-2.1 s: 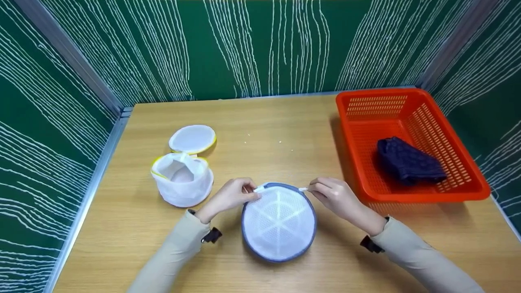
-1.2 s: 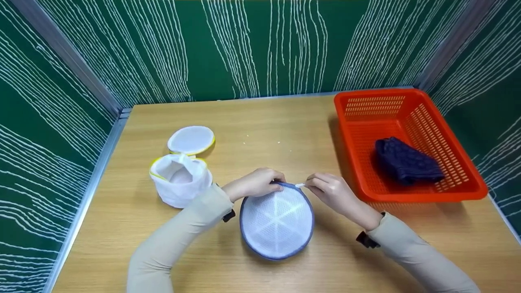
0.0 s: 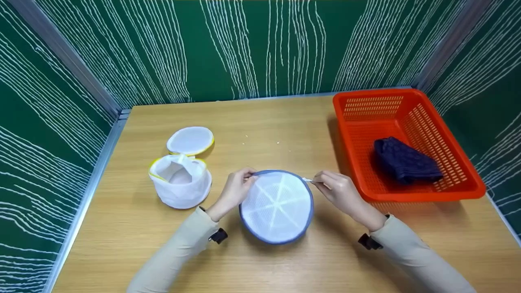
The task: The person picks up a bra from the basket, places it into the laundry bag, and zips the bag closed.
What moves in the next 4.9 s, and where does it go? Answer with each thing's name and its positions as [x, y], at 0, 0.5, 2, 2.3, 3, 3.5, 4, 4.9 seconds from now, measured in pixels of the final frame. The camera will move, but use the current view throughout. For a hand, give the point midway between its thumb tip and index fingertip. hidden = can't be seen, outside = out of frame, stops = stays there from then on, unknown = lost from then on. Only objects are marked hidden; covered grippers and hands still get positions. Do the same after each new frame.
left hand: [269, 174] [262, 178] [295, 167] [302, 173] [294, 177] [283, 175] [271, 175] [271, 177]

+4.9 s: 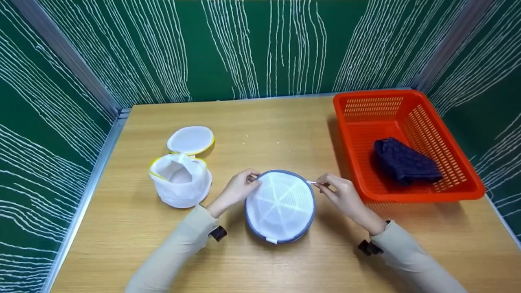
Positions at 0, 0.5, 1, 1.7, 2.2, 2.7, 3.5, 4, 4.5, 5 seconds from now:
white mesh laundry bag with blue trim: [280, 207] [280, 208] [281, 211] [280, 214] [281, 202] stops
left hand: [271, 176] [292, 167] [307, 179] [297, 179] [281, 169] [275, 168] [273, 171] [282, 164] [299, 162] [304, 168]

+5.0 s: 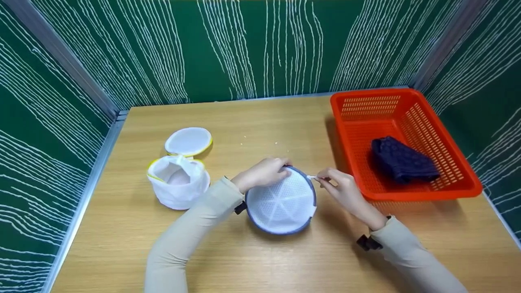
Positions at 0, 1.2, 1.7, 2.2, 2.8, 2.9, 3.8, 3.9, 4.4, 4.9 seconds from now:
white mesh laundry bag with blue trim: [281, 200] [278, 204] [279, 200] [280, 200] [280, 195] [279, 192] [281, 162] [281, 158] [282, 139] [281, 127]
left hand: [302, 168] [275, 170] [267, 173] [257, 191] [257, 189] [256, 184] [260, 154] [260, 150] [263, 132] [263, 120]
right hand: [327, 179] [327, 184] [324, 180] [325, 187] [322, 185] [323, 180] [325, 148] [325, 144] [324, 125] [322, 114]

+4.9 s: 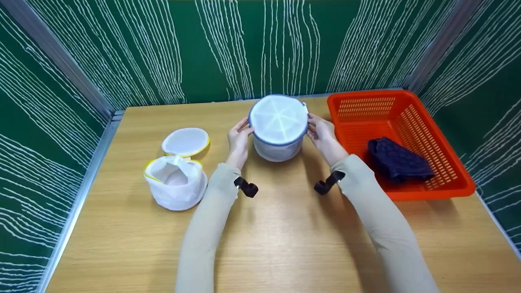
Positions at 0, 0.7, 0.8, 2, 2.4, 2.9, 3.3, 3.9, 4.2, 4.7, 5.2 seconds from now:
white mesh laundry bag with yellow trim: [176, 178] [176, 178] [176, 178] [176, 178] [176, 178] [176, 178] [176, 178] [176, 178] [177, 179] [185, 179] [203, 181]
left hand: [261, 121] [260, 119] [260, 119] [254, 126] [245, 129] [209, 142] [179, 153] [151, 162] [155, 167] [168, 171] [186, 174]
right hand: [319, 115] [314, 114] [314, 115] [321, 115] [301, 121] [265, 141] [234, 160] [213, 170] [211, 172] [218, 176] [235, 171]

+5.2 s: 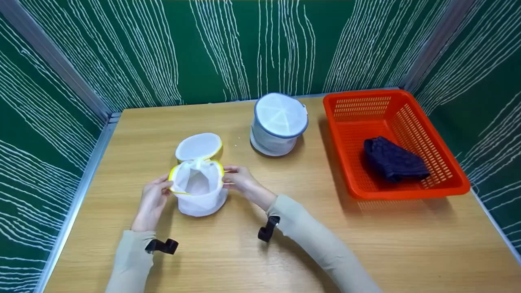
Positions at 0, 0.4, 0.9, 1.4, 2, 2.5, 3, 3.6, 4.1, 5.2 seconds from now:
white mesh laundry bag with yellow trim: [199, 182] [213, 185] [227, 185] [243, 185] [265, 188] [274, 195] [274, 198] stops
left hand: [183, 176] [199, 177] [210, 180] [226, 183] [248, 183] [259, 186] stops
right hand: [232, 172] [246, 172] [262, 172] [281, 173] [303, 177] [312, 183] [320, 182] [350, 165] [373, 151] [384, 159]

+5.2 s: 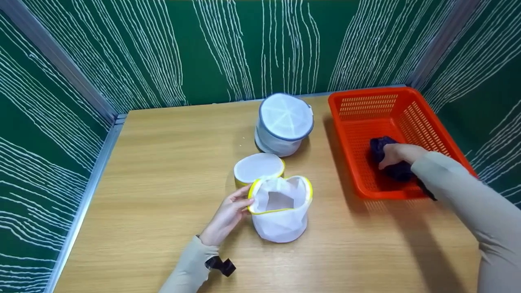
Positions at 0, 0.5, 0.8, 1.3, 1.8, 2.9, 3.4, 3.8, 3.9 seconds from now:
navy lace bra: [397, 164] [393, 158] [390, 153] [385, 146] [375, 132] [341, 129] [316, 143] [301, 154] [297, 157]

